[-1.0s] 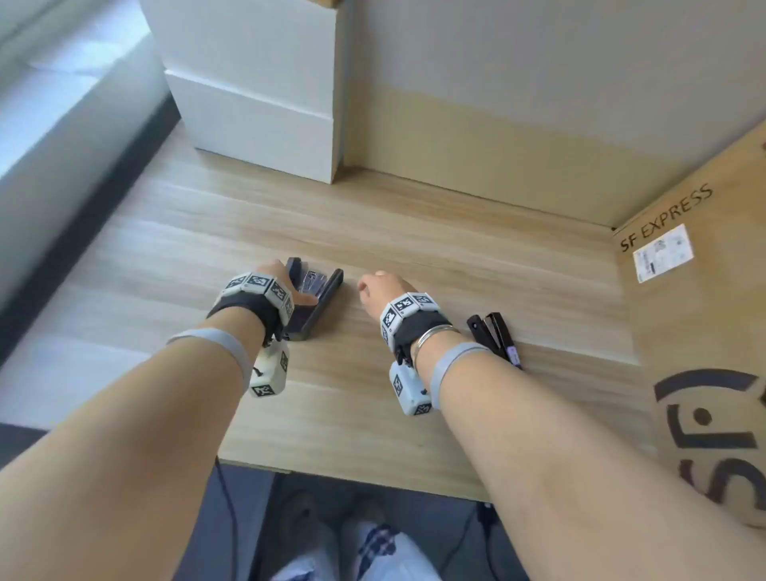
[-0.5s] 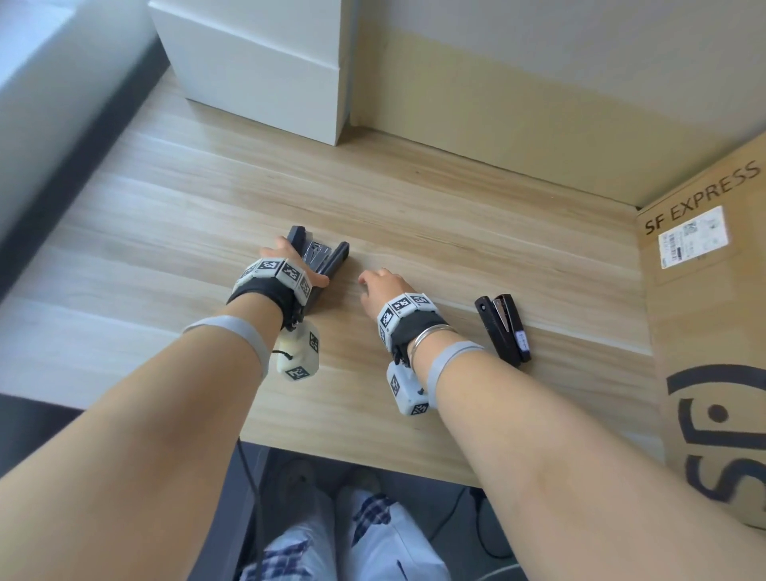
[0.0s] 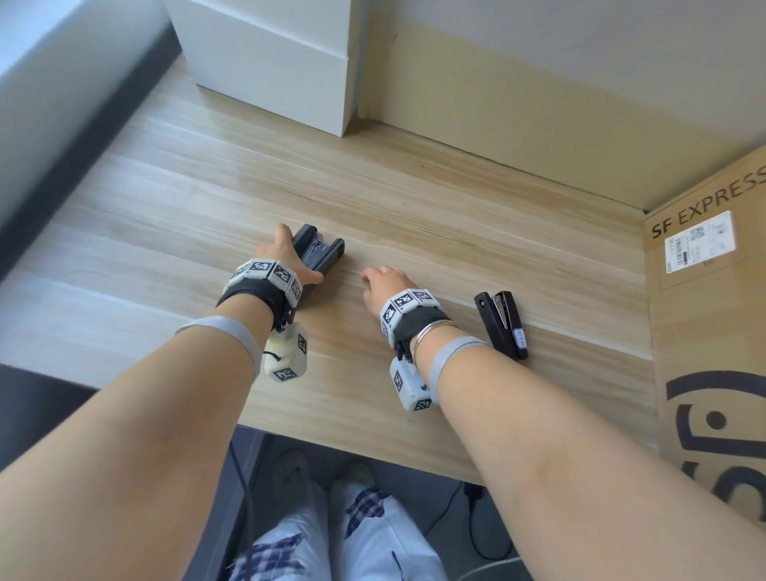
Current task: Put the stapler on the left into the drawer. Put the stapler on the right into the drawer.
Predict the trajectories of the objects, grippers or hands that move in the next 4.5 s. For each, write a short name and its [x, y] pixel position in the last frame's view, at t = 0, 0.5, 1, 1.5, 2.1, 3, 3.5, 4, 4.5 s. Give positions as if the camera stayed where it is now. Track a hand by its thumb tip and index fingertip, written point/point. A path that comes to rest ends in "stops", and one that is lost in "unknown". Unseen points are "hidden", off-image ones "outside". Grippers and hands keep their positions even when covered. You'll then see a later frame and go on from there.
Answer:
grey and black stapler: [312, 258] [289, 280] [217, 320] [34, 435] [110, 480] [124, 457] hidden hidden hidden
left hand: [319, 279]/[289, 246] [299, 303]/[264, 283] [241, 338]/[199, 292] [69, 468]/[7, 395] [110, 502]/[92, 491] [135, 470]/[106, 457] [131, 444]/[122, 432] [274, 335]/[266, 323] [336, 304]/[333, 298]
right hand: [372, 287]/[366, 279] [368, 301]/[359, 287] [334, 315]/[327, 301] [247, 335]/[241, 310] [211, 337]/[207, 297] [211, 335]/[206, 295] [233, 346]/[226, 317] [426, 311]/[423, 292] [488, 311]/[513, 307]

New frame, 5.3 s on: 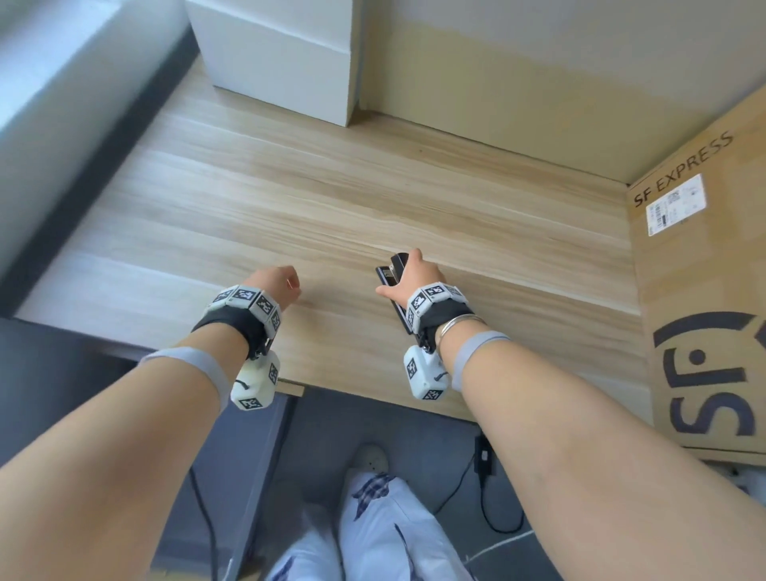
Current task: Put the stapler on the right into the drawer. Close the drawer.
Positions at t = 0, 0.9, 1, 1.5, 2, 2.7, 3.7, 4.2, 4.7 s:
slim black stapler: [395, 285] [185, 457] [201, 458] [218, 446] [216, 452] [182, 470] [182, 470] hidden hidden
grey drawer with wooden front: [215, 485] [215, 485] [215, 485] [215, 485] [215, 485] [215, 485] [202, 431] [217, 395] [228, 373]
left hand: [294, 288]/[293, 287] [102, 441]/[118, 440] [115, 447]/[125, 449] [138, 440]/[146, 443] [128, 451]/[141, 448] [72, 565]/[75, 564] [109, 527]/[116, 532] [169, 446]/[165, 425] [197, 414]/[182, 371]
right hand: [379, 290]/[410, 265] [171, 461]/[182, 422] [193, 457]/[205, 425] [224, 433]/[241, 410] [220, 435]/[240, 416] [174, 391]/[177, 397] [256, 312]/[259, 323] [265, 304]/[261, 318] [266, 302]/[262, 317]

